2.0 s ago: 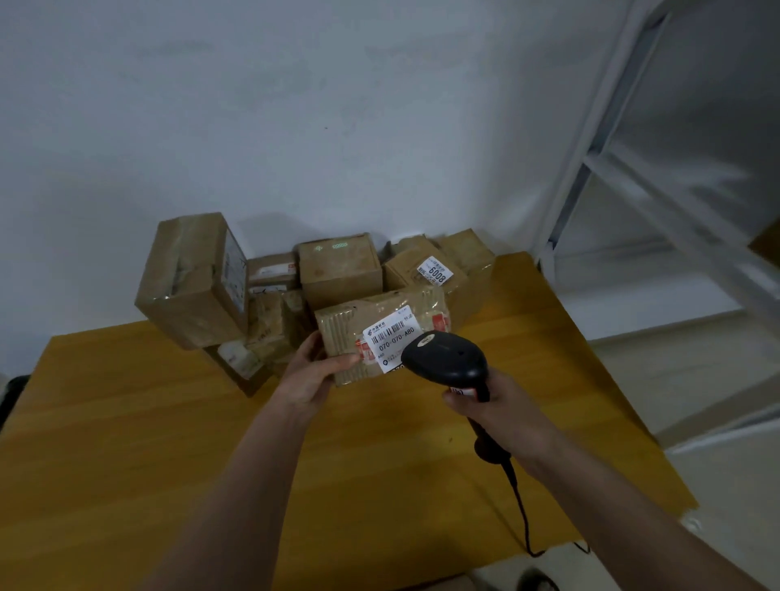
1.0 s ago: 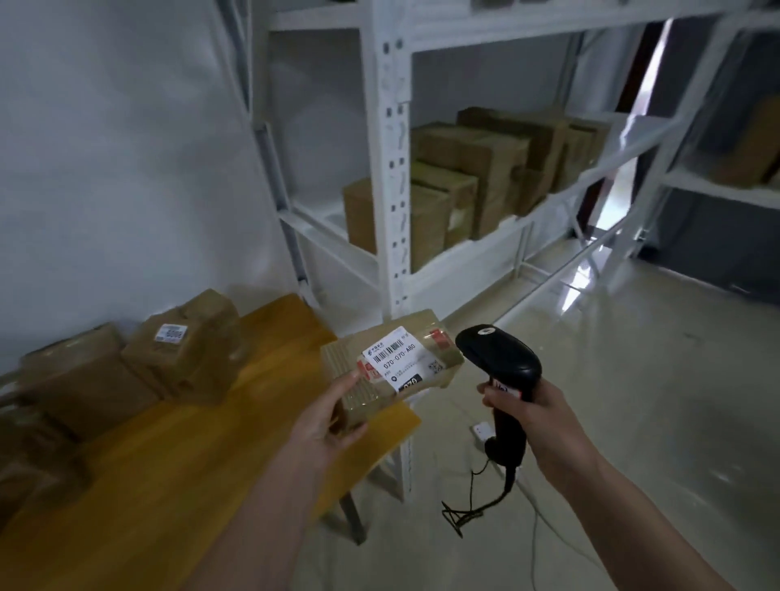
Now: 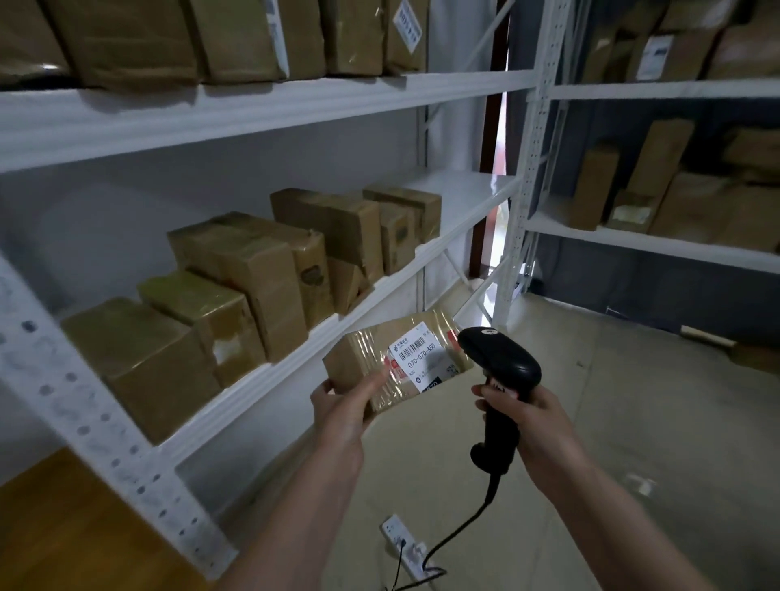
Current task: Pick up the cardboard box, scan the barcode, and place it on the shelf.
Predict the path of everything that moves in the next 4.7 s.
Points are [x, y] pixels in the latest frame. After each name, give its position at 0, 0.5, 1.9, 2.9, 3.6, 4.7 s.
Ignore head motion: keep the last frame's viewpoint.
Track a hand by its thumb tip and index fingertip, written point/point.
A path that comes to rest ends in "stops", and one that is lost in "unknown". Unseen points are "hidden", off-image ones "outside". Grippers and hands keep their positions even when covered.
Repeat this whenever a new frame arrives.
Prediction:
black barcode scanner: [502, 381] [513, 260] [470, 189] [469, 184] [357, 343] outside
flat taped cardboard box with white and red label: [396, 361] [445, 252] [445, 186] [447, 173] hidden hidden
left hand: [394, 369]/[357, 368] [456, 250]/[396, 261] [450, 199]/[439, 201] [455, 191]/[461, 187] [306, 421]/[314, 422] outside
right hand: [479, 394]/[482, 380] [497, 262]/[499, 254] [464, 190]/[461, 189] [463, 192]/[459, 187] [359, 361]/[340, 354] outside

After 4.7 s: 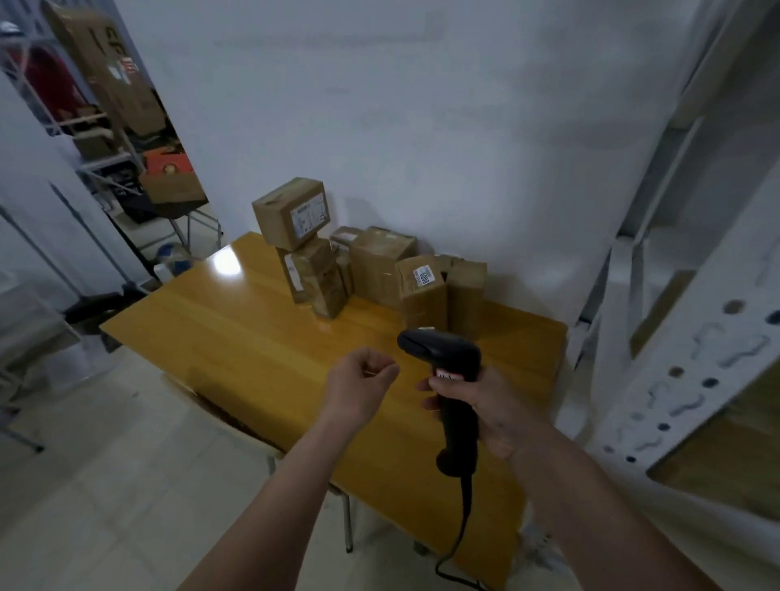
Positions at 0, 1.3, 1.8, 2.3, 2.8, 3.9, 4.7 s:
black barcode scanner: [451, 378] [449, 313] [420, 326] [416, 348] [408, 344] [433, 363] [387, 295]
cardboard box with 6008 sticker: [422, 292] [417, 291] [387, 322] [383, 352] [388, 360] [403, 386] [392, 289]
left hand: [395, 366]/[389, 373] [439, 286]/[393, 275] [361, 333]/[373, 328] [361, 390]/[365, 380] [376, 334]/[370, 345] [386, 374]/[388, 366] [367, 296]/[379, 275]
right hand: [426, 383]/[423, 370] [430, 312]/[436, 311] [401, 323]/[407, 321] [399, 341]/[405, 342] [395, 336]/[397, 337] [419, 358]/[419, 359] [371, 300]/[371, 293]

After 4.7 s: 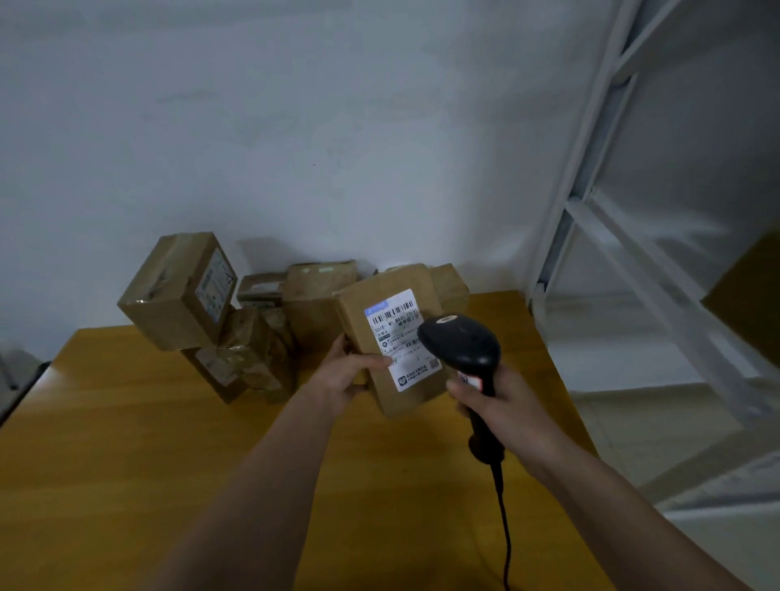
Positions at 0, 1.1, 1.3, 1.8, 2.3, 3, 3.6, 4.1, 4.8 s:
black barcode scanner: [469, 366] outside outside hidden hidden hidden hidden hidden hidden
cardboard box with 6008 sticker: [396, 339] outside outside outside outside hidden hidden hidden hidden
left hand: [397, 368]/[372, 329] outside/[655, 533] outside outside unknown
right hand: [448, 381]/[445, 372] outside outside unknown

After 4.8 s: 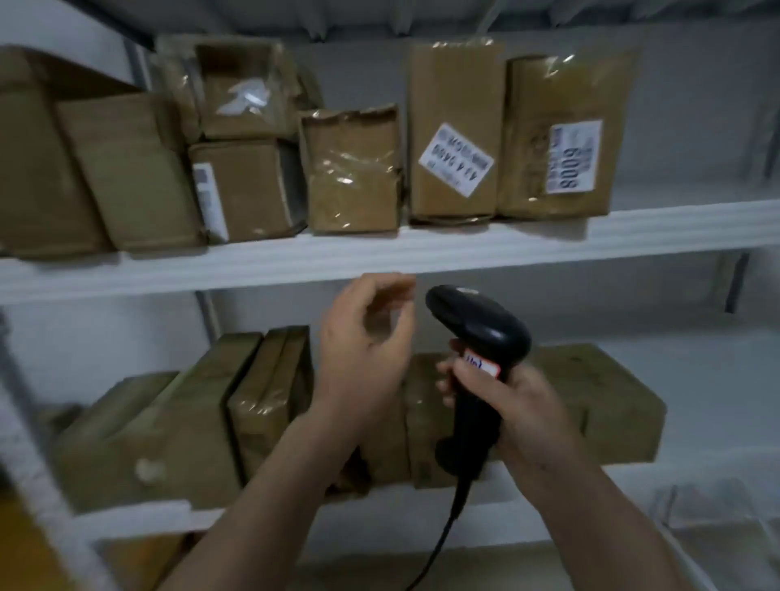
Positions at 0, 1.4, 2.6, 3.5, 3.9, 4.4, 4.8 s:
black barcode scanner: [480, 351] outside [21, 456] [79, 447] [80, 455] [56, 472] [38, 494]
small cardboard box with yellow label: [116, 446] [116, 446] [116, 446] [112, 434] [69, 473] [7, 492] outside
left hand: [411, 307]/[417, 286] outside [32, 473]/[33, 461] [125, 430]/[95, 418] [72, 480]/[71, 440] [13, 524]/[1, 473] outside
right hand: [458, 378]/[448, 354] outside outside/[4, 460] [61, 448]/[72, 450] [65, 455]/[74, 456] [41, 472]/[43, 474] [17, 499]/[25, 498]

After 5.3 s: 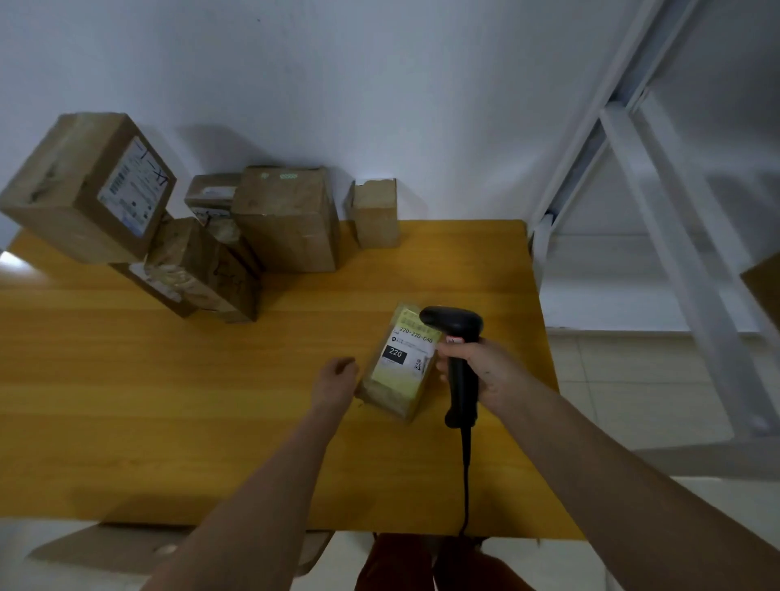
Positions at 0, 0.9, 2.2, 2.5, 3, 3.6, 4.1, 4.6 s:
black barcode scanner: [459, 349] [462, 334] outside outside hidden hidden hidden hidden
small cardboard box with yellow label: [402, 362] [411, 351] [486, 424] outside hidden hidden hidden hidden
left hand: [352, 362]/[353, 359] [413, 371]/[378, 344] [484, 454]/[453, 365] outside unknown
right hand: [432, 350]/[433, 346] [436, 335]/[432, 325] [586, 580]/[612, 550] outside unknown

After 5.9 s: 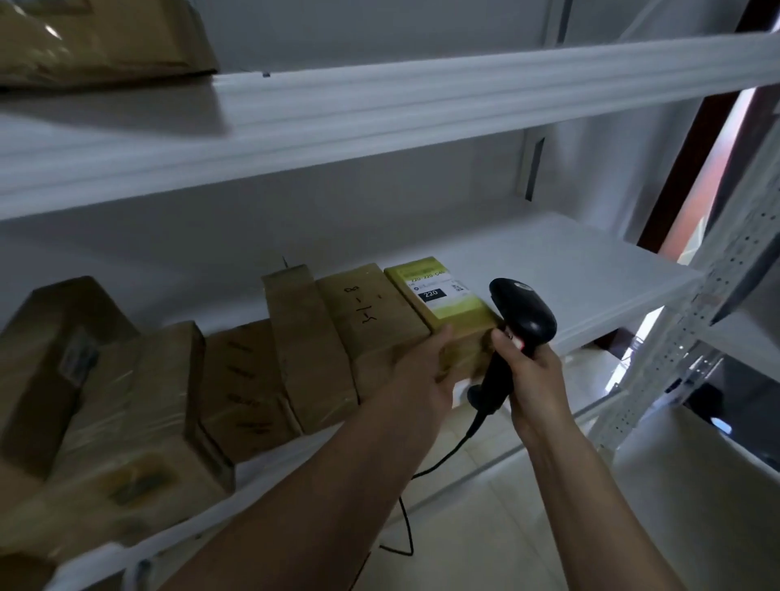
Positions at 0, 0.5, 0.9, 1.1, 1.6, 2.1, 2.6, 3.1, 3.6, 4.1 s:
black barcode scanner: [518, 331] [368, 449] outside outside hidden hidden outside outside outside outside
small cardboard box with yellow label: [445, 311] [397, 347] hidden hidden hidden hidden hidden hidden hidden hidden
left hand: [455, 330]/[458, 334] [296, 487]/[291, 483] outside outside unknown
right hand: [492, 336]/[495, 326] [331, 473]/[347, 454] outside outside unknown

